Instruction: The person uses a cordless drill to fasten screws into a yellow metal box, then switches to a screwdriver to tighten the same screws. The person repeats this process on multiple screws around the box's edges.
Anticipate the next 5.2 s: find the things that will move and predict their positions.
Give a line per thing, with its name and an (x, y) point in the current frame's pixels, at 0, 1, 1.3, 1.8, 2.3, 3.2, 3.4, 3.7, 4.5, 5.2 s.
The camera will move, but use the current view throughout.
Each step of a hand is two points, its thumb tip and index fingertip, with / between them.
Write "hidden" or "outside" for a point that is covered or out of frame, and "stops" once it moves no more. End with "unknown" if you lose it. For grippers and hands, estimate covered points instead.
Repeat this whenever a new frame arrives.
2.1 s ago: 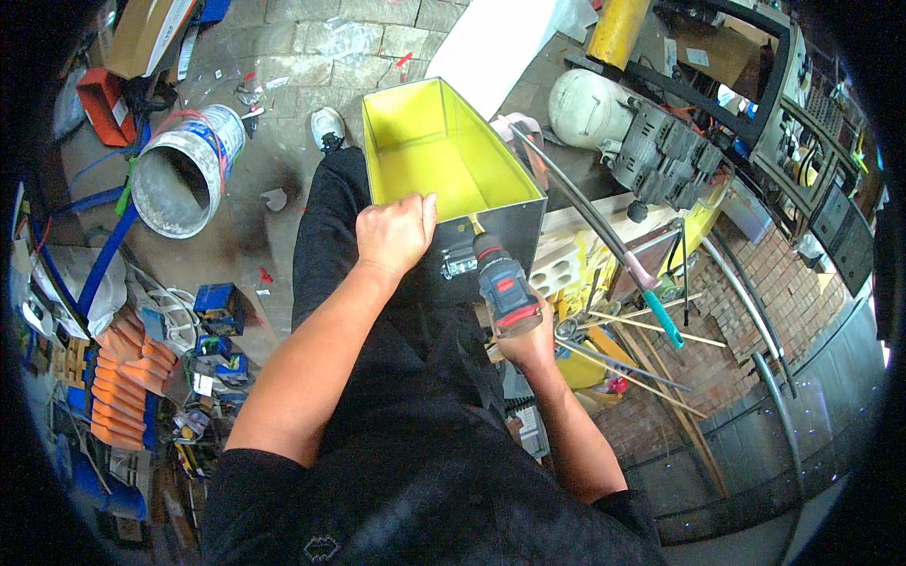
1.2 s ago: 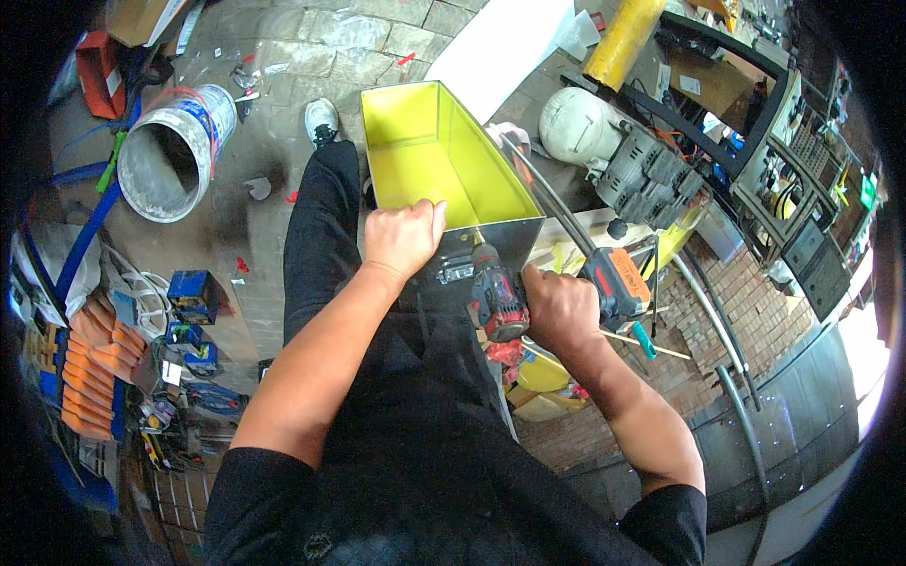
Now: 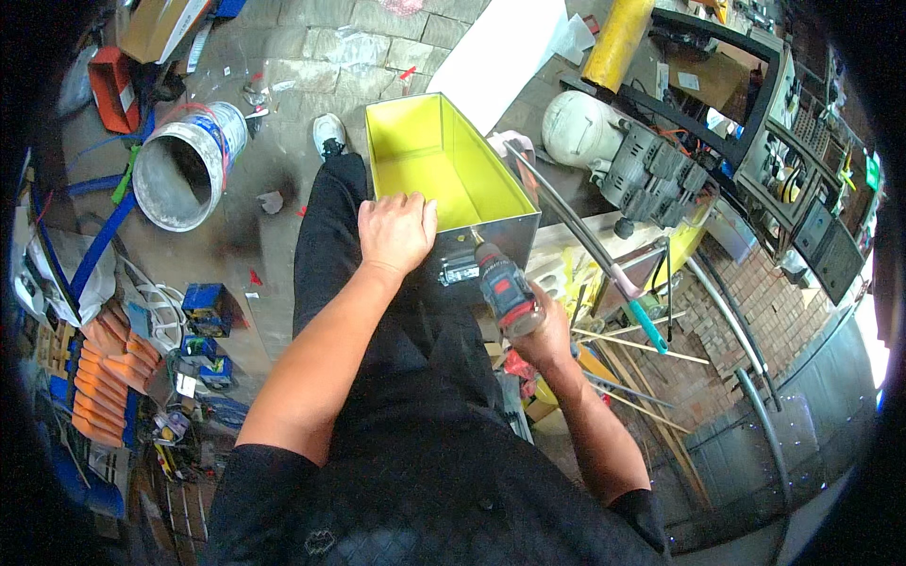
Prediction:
cordless drill: (507, 291) (489, 301) (494, 296) (500, 292) (501, 290) (489, 296) stops
right hand: (505, 320)/(517, 295) (497, 315)/(513, 298) (505, 303)/(521, 288) (527, 282)/(533, 274) (521, 288)/(528, 274) (479, 315)/(505, 299) (476, 321)/(495, 299) (473, 320)/(497, 299) (479, 314)/(507, 302) (479, 314)/(506, 300)

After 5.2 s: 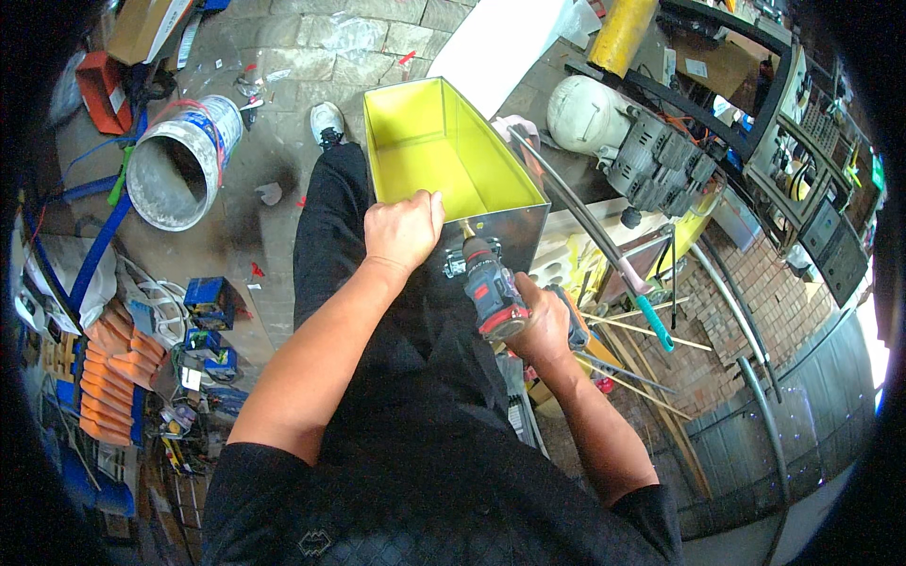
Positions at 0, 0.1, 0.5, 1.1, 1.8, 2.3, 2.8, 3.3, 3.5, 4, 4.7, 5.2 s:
cordless drill: (495, 293) (496, 292) (491, 295) (478, 295) (492, 289) (502, 286) (513, 285) (501, 294) (490, 298) (466, 297) (506, 281) (486, 291)
right hand: (486, 312)/(513, 298) (486, 311)/(514, 298) (482, 317)/(513, 300) (493, 311)/(513, 299) (495, 308)/(518, 294) (486, 313)/(511, 297) (488, 308)/(495, 295) (469, 306)/(480, 305) (459, 309)/(466, 304) (460, 321)/(488, 308) (507, 303)/(523, 288) (462, 303)/(468, 301)

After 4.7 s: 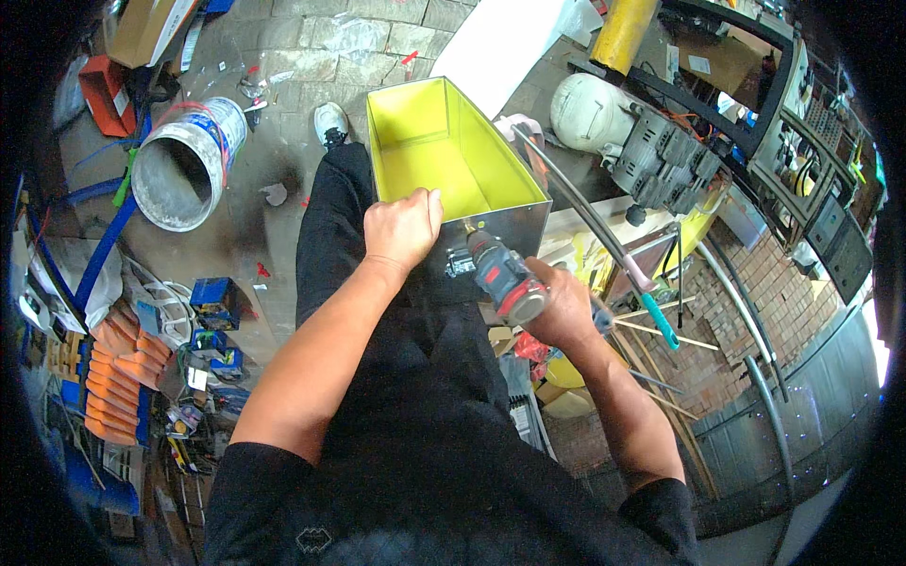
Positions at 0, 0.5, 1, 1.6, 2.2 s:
metal box with yellow interior: (454, 183) (457, 189) (461, 194) (466, 216) (451, 207)
cordless drill: (508, 279) (489, 289) (481, 292) (507, 308) (511, 294)
left hand: (436, 195)/(422, 214) (427, 190)/(411, 210) (427, 189)/(413, 203) (420, 194)/(402, 194) (357, 171)/(357, 173)
right hand: (510, 301)/(526, 286) (465, 302)/(471, 299) (465, 308)/(471, 301) (505, 329)/(519, 306) (508, 309)/(526, 290)

